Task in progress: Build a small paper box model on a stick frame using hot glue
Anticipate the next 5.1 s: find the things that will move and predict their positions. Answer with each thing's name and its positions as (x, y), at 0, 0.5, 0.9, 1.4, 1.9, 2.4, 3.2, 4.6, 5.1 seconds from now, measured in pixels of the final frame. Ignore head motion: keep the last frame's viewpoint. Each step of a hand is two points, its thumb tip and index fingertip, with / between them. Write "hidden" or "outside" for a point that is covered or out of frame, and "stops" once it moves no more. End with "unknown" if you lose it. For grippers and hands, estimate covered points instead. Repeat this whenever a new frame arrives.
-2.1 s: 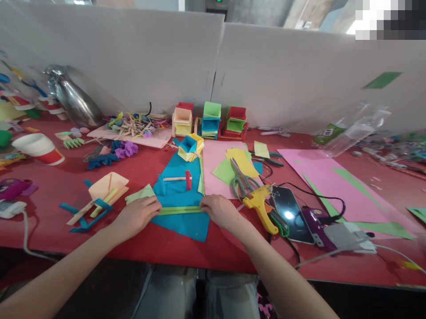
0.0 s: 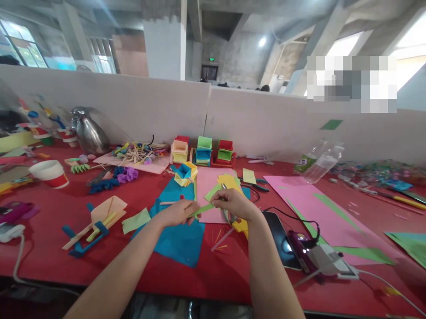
rolled green paper tube: (202, 210) (195, 211) (195, 213) (196, 213) (196, 212) (196, 214) (197, 211) (199, 208) (198, 188)
left hand: (202, 207)/(198, 219) (203, 198)/(203, 210) (201, 199)/(207, 210) (202, 200)/(205, 210) (201, 199)/(205, 209) (201, 199)/(205, 211) (203, 200)/(205, 210) (204, 205)/(204, 215) (192, 191)/(197, 191)
right hand: (213, 203)/(211, 205) (208, 194)/(204, 191) (206, 194)/(204, 196) (212, 187)/(205, 190) (207, 190)/(202, 193) (212, 187)/(206, 190) (207, 191)/(203, 191) (203, 200)/(202, 199) (210, 190)/(212, 189)

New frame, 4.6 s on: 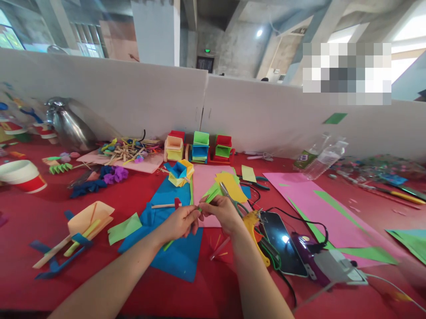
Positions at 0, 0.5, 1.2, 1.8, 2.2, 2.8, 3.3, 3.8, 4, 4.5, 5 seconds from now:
rolled green paper tube: (196, 214) (194, 191) (194, 208) (193, 211) (191, 210) (189, 216) (194, 208) (195, 206) (191, 203) (183, 193) (185, 195)
yellow hot glue gun: (252, 223) (252, 223) (252, 223) (252, 223) (252, 223) (252, 223) (252, 223) (252, 223) (252, 223) (248, 228) (236, 223)
left hand: (202, 210)/(202, 221) (188, 196)/(193, 195) (197, 201)/(201, 207) (189, 192)/(192, 193) (185, 190)/(187, 192) (183, 188)/(184, 189) (197, 201)/(200, 210) (199, 203)/(203, 202) (195, 199)/(197, 196) (186, 192)/(187, 190) (189, 194)/(191, 192)
right hand: (200, 204)/(200, 202) (209, 193)/(211, 192) (204, 220)/(200, 220) (197, 218)/(197, 231) (194, 218)/(194, 232) (190, 222)/(190, 237) (194, 216)/(192, 229) (193, 218)/(192, 231) (194, 218)/(190, 229) (252, 242)/(256, 225) unknown

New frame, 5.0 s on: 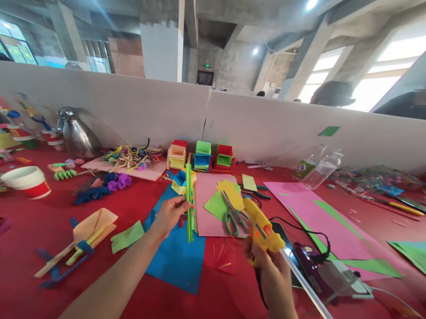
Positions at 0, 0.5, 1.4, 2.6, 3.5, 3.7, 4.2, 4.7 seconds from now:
rolled green paper tube: (189, 203) (194, 209) (198, 210) (193, 202) (183, 194) (181, 193) (172, 187) (180, 203)
yellow hot glue gun: (239, 232) (222, 225) (221, 229) (215, 234) (210, 238) (210, 239) (220, 240) (243, 223)
left hand: (193, 202)/(195, 201) (198, 207)/(201, 204) (202, 211)/(206, 207) (197, 205)/(198, 198) (186, 195)/(188, 188) (183, 193)/(184, 185) (175, 188)/(161, 176) (181, 200)/(182, 182)

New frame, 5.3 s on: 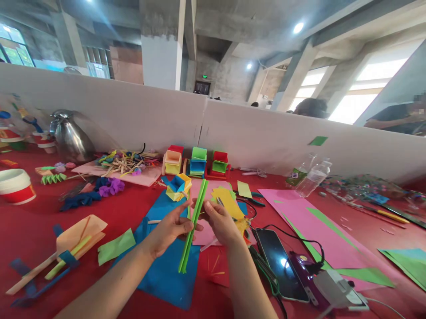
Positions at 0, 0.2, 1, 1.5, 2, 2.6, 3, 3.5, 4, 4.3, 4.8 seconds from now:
rolled green paper tube: (193, 224) (195, 227) (196, 231) (195, 232) (196, 232) (196, 234) (195, 233) (193, 232) (194, 231) (197, 228) (198, 232)
left hand: (196, 222)/(193, 202) (200, 225)/(193, 205) (201, 230)/(201, 222) (200, 232)/(199, 230) (201, 232)/(201, 231) (199, 226)/(203, 231) (198, 226)/(202, 230) (196, 223)/(200, 229) (196, 222)/(202, 228) (197, 225)/(200, 228) (200, 232)/(200, 231)
right hand: (204, 202)/(193, 201) (203, 206)/(194, 203) (201, 209)/(194, 206) (201, 210)/(194, 206) (201, 210)/(195, 205) (200, 212)/(194, 207) (199, 212)/(194, 207) (199, 223)/(195, 205) (199, 221)/(195, 205) stops

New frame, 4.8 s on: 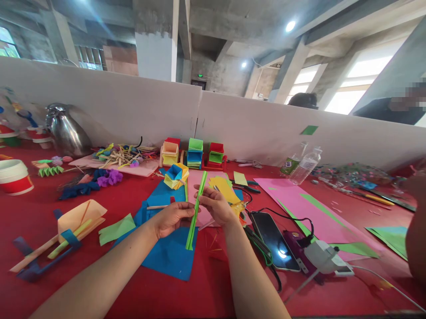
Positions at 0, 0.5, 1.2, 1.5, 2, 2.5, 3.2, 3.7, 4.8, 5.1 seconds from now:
rolled green paper tube: (196, 211) (184, 188) (183, 186) (184, 186) (182, 187) (177, 184) (178, 181) (177, 182) (175, 177) (173, 176)
left hand: (199, 211)/(198, 210) (187, 193)/(185, 192) (186, 191)/(185, 190) (187, 192)/(188, 192) (186, 191)/(187, 193) (180, 187)/(182, 186) (182, 186)/(184, 188) (180, 187)/(184, 191) (180, 185)/(183, 192) (179, 183)/(184, 182)
right hand: (199, 198)/(196, 186) (195, 196)/(191, 193) (187, 203)/(185, 207) (187, 203)/(186, 206) (187, 207)/(185, 206) (186, 208)/(180, 211) (183, 208)/(181, 213) (184, 209)/(179, 212) (176, 203)/(179, 214) (177, 203)/(178, 210)

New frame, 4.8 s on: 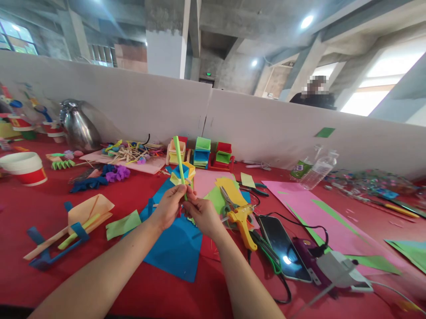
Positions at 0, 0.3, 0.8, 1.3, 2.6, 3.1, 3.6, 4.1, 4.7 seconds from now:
rolled green paper tube: (182, 176) (181, 175) (190, 183) (199, 197) (195, 192) (163, 168) (186, 184) (190, 192) (191, 193)
yellow hot glue gun: (241, 217) (241, 217) (241, 217) (241, 217) (241, 217) (240, 216) (246, 205) (221, 214) (217, 217)
left hand: (188, 185)/(191, 192) (187, 183)/(191, 182) (189, 189)/(191, 195) (197, 201)/(200, 206) (200, 196)/(197, 203) (169, 172)/(172, 175) (188, 191)/(188, 194) (192, 197)/(193, 199) (190, 199)/(188, 204)
right hand: (183, 203)/(185, 214) (184, 202)/(184, 210) (205, 186)/(198, 187) (205, 191)/(202, 192) (210, 185)/(205, 184) (243, 228)/(247, 222) (237, 217)/(236, 213) (212, 219)/(211, 222) (209, 222)/(213, 230)

